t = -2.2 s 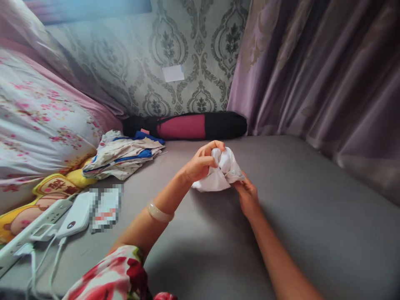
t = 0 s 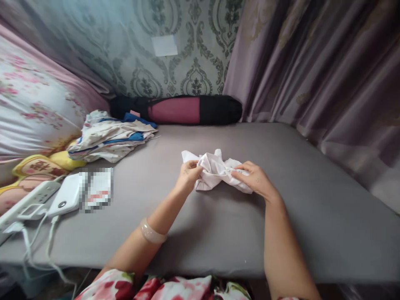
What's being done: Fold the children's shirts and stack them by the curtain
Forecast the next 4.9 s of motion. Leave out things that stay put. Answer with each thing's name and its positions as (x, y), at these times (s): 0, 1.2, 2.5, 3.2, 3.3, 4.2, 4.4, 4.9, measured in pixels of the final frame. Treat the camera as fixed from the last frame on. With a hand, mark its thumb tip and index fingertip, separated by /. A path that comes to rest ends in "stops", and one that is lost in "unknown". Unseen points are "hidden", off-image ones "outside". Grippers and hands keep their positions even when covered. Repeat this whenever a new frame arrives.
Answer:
white long-sleeved children's shirt: (216, 171) (186, 145) (215, 126) (208, 121) (208, 125) (205, 118) (201, 122) (199, 138)
left hand: (205, 170)/(204, 165) (142, 97)/(139, 98) (175, 85)/(169, 89) (171, 87)/(169, 93) (172, 88)/(169, 93) (163, 75)/(165, 81) (152, 73)/(157, 78) (130, 94)/(138, 85)
right hand: (231, 171)/(231, 170) (240, 108)/(241, 112) (269, 84)/(258, 93) (265, 78)/(256, 91) (257, 87)/(255, 93) (246, 79)/(245, 82) (248, 83)/(248, 82) (260, 97)/(264, 90)

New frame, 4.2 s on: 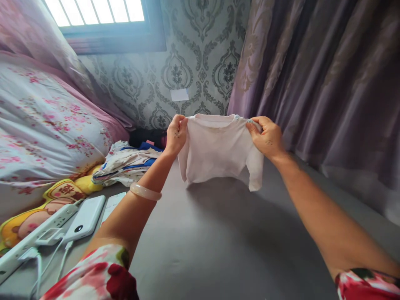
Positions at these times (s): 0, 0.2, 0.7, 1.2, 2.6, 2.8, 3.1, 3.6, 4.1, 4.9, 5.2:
white long-sleeved children's shirt: (217, 148) (214, 152) (215, 170) (189, 278) (213, 224) (213, 224) (213, 226) (214, 221) (214, 213) stops
left hand: (188, 120)/(188, 123) (182, 120)/(183, 122) (173, 135)/(175, 129) (104, 158)/(127, 138) (193, 178)/(192, 180) (193, 179)/(192, 181) (198, 179)/(197, 180) (200, 174)/(199, 175) (201, 171)/(199, 172) (176, 178)/(173, 184) (164, 189)/(161, 190)
right hand: (246, 123)/(246, 124) (248, 126)/(248, 125) (258, 136)/(260, 131) (302, 154)/(289, 132) (230, 181)/(231, 183) (230, 182)/(231, 184) (227, 182)/(227, 182) (226, 177)/(225, 178) (226, 173)/(226, 174) (201, 182)/(199, 180) (187, 183)/(190, 177)

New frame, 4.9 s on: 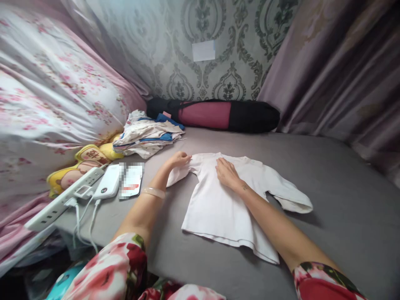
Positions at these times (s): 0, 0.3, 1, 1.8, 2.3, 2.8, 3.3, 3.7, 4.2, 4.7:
white long-sleeved children's shirt: (225, 200) (227, 197) (231, 192) (227, 196) (229, 201) (226, 199) stops
left hand: (192, 158)/(188, 163) (178, 167)/(176, 167) (159, 158)/(161, 157) (175, 154)/(175, 148) (224, 170)/(229, 168) (235, 175)/(242, 174) (251, 177)/(259, 176) (260, 178)/(263, 172) (259, 183)/(262, 173) (260, 183)/(262, 171)
right hand: (218, 166)/(216, 163) (203, 165)/(207, 158) (200, 164)/(203, 157) (198, 166)/(203, 158) (252, 165)/(245, 164) (299, 184)/(292, 181) (295, 186)/(293, 190) (292, 187)/(296, 190) (258, 182)/(254, 176) (269, 210)/(267, 204)

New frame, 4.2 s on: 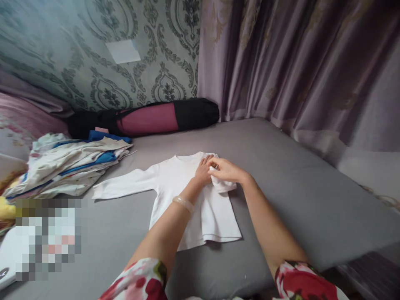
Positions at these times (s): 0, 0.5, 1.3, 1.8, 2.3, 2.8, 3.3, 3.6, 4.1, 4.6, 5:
left hand: (216, 172)/(217, 161) (217, 171)/(216, 159) (221, 166)/(218, 158) (223, 165)/(219, 157) (234, 198)/(230, 186) (242, 240)/(237, 230) (246, 224)/(245, 224) (250, 232)/(249, 228) (147, 194)/(150, 191) (146, 188)/(151, 189) (144, 184)/(149, 183)
right hand: (211, 172)/(207, 167) (225, 193)/(222, 189) (262, 156)/(263, 157) (264, 162)/(267, 150) (263, 163)/(263, 152) (228, 178)/(223, 176) (226, 173)/(223, 174) (227, 173)/(223, 175) (207, 179)/(205, 183) (156, 245)/(154, 249) (147, 261)/(148, 257)

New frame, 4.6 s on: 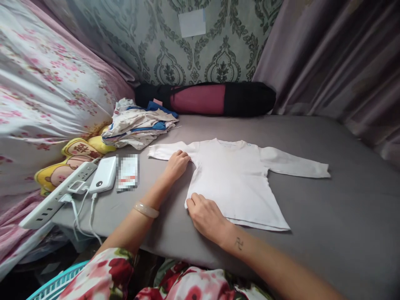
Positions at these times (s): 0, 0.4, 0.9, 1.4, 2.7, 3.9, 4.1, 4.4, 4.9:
left hand: (188, 160)/(191, 162) (187, 156)/(190, 157) (229, 188)/(225, 172) (226, 194)/(223, 176) (253, 199)/(244, 181) (227, 179)/(212, 165) (233, 184)/(223, 169) (236, 185)/(233, 174) (251, 175)/(249, 164)
right hand: (193, 208)/(190, 210) (188, 215)/(187, 213) (237, 183)/(239, 168) (237, 195)/(234, 179) (245, 142)/(240, 140) (229, 157)/(224, 150) (247, 160)/(242, 153) (265, 159)/(262, 153) (279, 157)/(274, 151)

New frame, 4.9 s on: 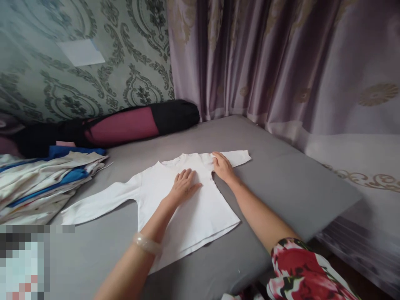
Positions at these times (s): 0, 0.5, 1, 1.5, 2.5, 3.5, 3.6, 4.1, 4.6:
left hand: (200, 184)/(196, 174) (205, 168)/(201, 160) (205, 162)/(201, 156) (207, 167)/(203, 160) (213, 168)/(203, 156) (169, 171)/(172, 164) (168, 173)/(171, 165) (167, 168)/(164, 163) (162, 171)/(165, 163)
right hand: (215, 158)/(211, 153) (232, 156)/(230, 152) (240, 158)/(242, 153) (242, 157)/(247, 156) (217, 136)/(218, 131) (191, 152)/(191, 150) (186, 155)/(188, 152) (175, 180)/(167, 179) (207, 171)/(199, 160)

